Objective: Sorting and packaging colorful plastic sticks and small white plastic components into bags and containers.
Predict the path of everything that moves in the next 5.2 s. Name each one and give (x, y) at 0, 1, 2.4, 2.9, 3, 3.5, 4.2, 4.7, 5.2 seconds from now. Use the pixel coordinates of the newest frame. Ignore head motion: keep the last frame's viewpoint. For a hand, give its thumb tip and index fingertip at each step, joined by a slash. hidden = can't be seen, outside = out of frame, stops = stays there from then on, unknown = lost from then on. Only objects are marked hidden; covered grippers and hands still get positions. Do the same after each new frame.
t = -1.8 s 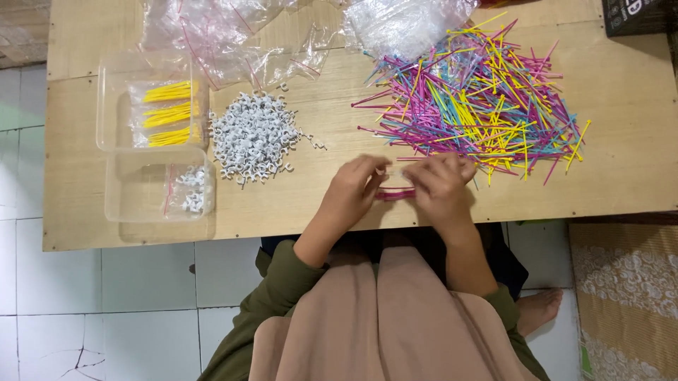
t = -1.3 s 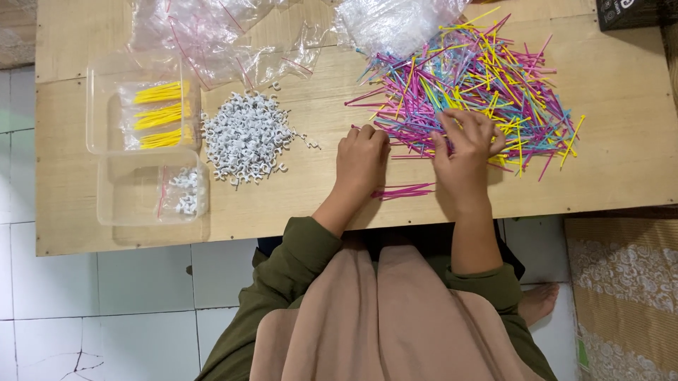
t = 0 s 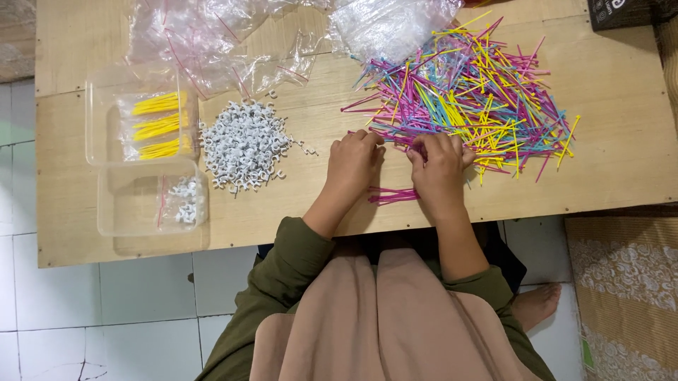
magenta stick: hidden hidden (390, 161) (383, 187) hidden hidden hidden hidden hidden
magenta stick: hidden hidden hidden hidden hidden (414, 154) (398, 163) (390, 190) hidden
left hand: (380, 151)/(380, 144) (375, 194)/(375, 188) (373, 168)/(369, 169) (388, 192)/(384, 178) (380, 194)/(379, 189) (397, 165)/(396, 157) (373, 166)/(370, 163) (366, 190)/(364, 188) (356, 140)/(356, 127)
right hand: (409, 153)/(415, 146) (399, 190)/(401, 186) (406, 173)/(408, 173) (394, 187)/(388, 182) (389, 193)/(385, 190) (428, 164)/(435, 161) (419, 167)/(423, 162) (406, 197)/(401, 185) (399, 157)/(391, 147)

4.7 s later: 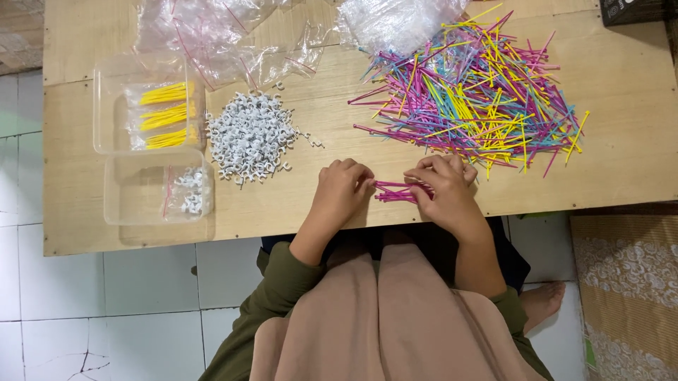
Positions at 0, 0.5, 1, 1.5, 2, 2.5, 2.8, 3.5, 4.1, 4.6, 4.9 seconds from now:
magenta stick: (379, 131) (382, 133) (370, 153) (396, 183) hidden hidden hidden hidden hidden hidden hidden
magenta stick: hidden hidden hidden hidden (387, 137) (385, 149) (395, 178) hidden hidden hidden hidden
magenta stick: hidden hidden hidden hidden hidden hidden hidden (411, 134) (401, 157) hidden hidden
left hand: (372, 183)/(370, 181) (363, 133)/(363, 120) (345, 154)/(345, 149) (381, 185)/(383, 178) (369, 139)/(369, 134) (353, 155)/(353, 150) (378, 184)/(380, 177) (398, 135)/(400, 133) (373, 161)/(378, 158) (385, 154)/(385, 150) (387, 138)/(388, 133)
right hand: (412, 190)/(407, 178) (406, 150)/(398, 140) (401, 156)/(398, 140) (406, 182)/(405, 175) (405, 149)/(401, 142) (406, 158)/(411, 136) (407, 175)/(409, 175) (420, 149)/(418, 141) (413, 157)/(417, 147) (420, 160)/(418, 153) (417, 145)/(414, 138)

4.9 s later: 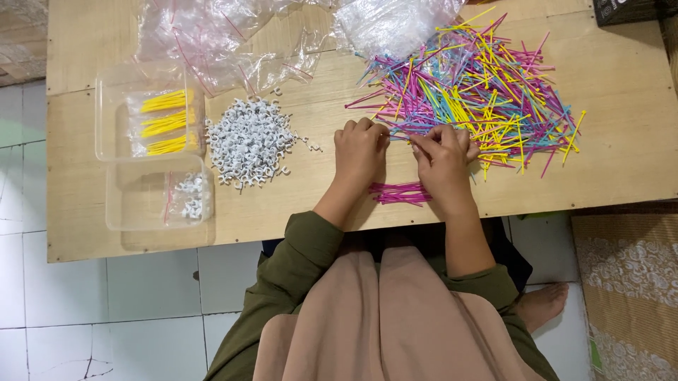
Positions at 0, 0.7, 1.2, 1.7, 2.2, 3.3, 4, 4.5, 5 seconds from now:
magenta stick: (400, 135) (396, 145) (400, 185) hidden hidden hidden hidden hidden hidden
left hand: (386, 141)/(386, 136) (382, 146)/(381, 143) (381, 184)/(383, 178) (414, 150)/(413, 146) (411, 144)/(409, 147) (385, 206)/(383, 183) (383, 92)/(374, 71) (385, 89)/(381, 62) (394, 90)/(379, 57)
right hand: (415, 147)/(412, 141) (408, 149)/(407, 144) (414, 177)/(414, 173) (422, 152)/(421, 149) (424, 154)/(421, 148) (407, 204)/(411, 184) (395, 113)/(395, 102) (392, 67)/(395, 42) (408, 57)/(409, 50)

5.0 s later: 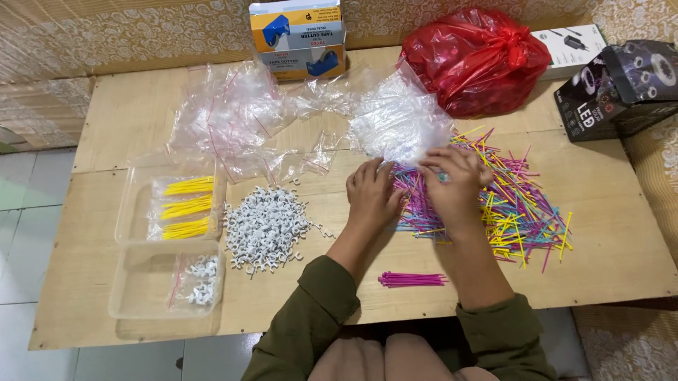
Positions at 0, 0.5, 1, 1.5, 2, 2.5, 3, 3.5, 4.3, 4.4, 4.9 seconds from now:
clear plastic bag: (436, 169) (441, 219) (426, 288) (401, 319) (376, 340) (364, 330) (388, 308) (390, 347) (403, 283) (400, 285) (361, 253)
left hand: (405, 191)/(393, 163) (426, 225)/(425, 205) (396, 288)/(393, 287) (371, 308)/(371, 309) outside/(382, 359) (365, 351)/(376, 356) (367, 322)/(361, 326) (367, 331)/(366, 334) (378, 306)/(382, 316) (374, 306)/(378, 314) (347, 290)/(345, 301)
right hand: (420, 169)/(422, 164) (467, 219)/(474, 226) (458, 289)/(469, 296) (438, 308)/(445, 306) (402, 378)/(406, 352) (382, 344)/(382, 339) (412, 316)/(414, 311) (411, 341)/(413, 335) (420, 297)/(435, 311) (422, 298)/(435, 311) (383, 306)/(385, 305)

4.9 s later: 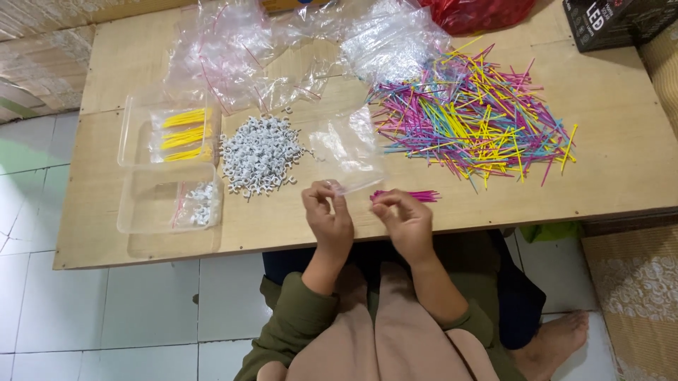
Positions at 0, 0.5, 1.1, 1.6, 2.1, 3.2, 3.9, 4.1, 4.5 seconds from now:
clear plastic bag: (347, 151) (383, 168) (375, 206) (378, 218) (387, 225) (335, 197) (340, 192) (360, 196) (367, 204)
magenta stick: hidden hidden hidden hidden hidden hidden (414, 185) (391, 194) (375, 202)
left hand: (335, 189)/(333, 199) (378, 201)/(373, 209) (354, 203)/(361, 195) (349, 216)/(363, 211) (351, 219)/(367, 220) (292, 195)/(309, 193) (297, 194)/(316, 188) (319, 194)/(339, 188) (328, 196)/(348, 193)
right hand: (371, 205)/(374, 204) (404, 189)/(404, 186) (393, 227)/(380, 207) (404, 242)/(392, 219) (426, 290)/(399, 236) (426, 200)/(429, 189) (440, 187)/(438, 189) (420, 194)/(421, 196) (406, 201)/(401, 205)

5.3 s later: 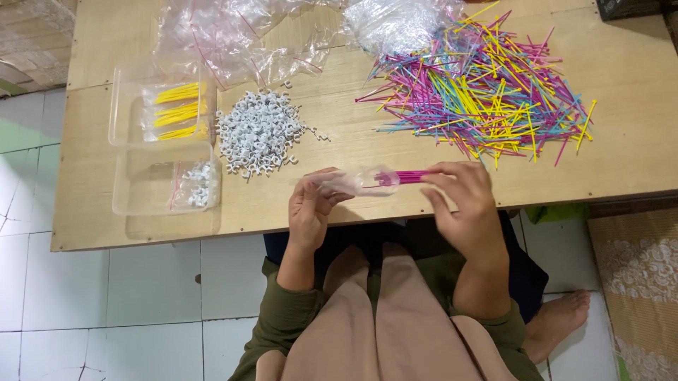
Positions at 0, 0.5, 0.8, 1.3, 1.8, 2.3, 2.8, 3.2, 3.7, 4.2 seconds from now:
clear plastic bag: (358, 182) (340, 175) (342, 177) (343, 175) (342, 175) (343, 178) (368, 187) (352, 177) (347, 176) (364, 183)
magenta stick: hidden hidden hidden hidden hidden (422, 170) (372, 191) hidden hidden hidden
magenta stick: hidden hidden hidden hidden hidden hidden hidden hidden (413, 172) (372, 188)
left hand: (307, 182)/(330, 174) (297, 182)/(311, 173) (301, 182)/(315, 174) (300, 182)/(313, 174) (299, 182)/(313, 174) (301, 183)/(316, 176) (329, 184)/(347, 178) (309, 181)/(327, 175) (303, 181)/(321, 175) (324, 182)/(342, 177)
right hand: (422, 187)/(420, 179) (437, 177)/(437, 177) (427, 181)/(432, 180) (437, 176)/(438, 177) (432, 183)/(436, 177) (452, 170)/(453, 170) (401, 185)/(394, 184) (423, 186)/(427, 181) (443, 170)/(442, 173) (407, 179)/(404, 176)

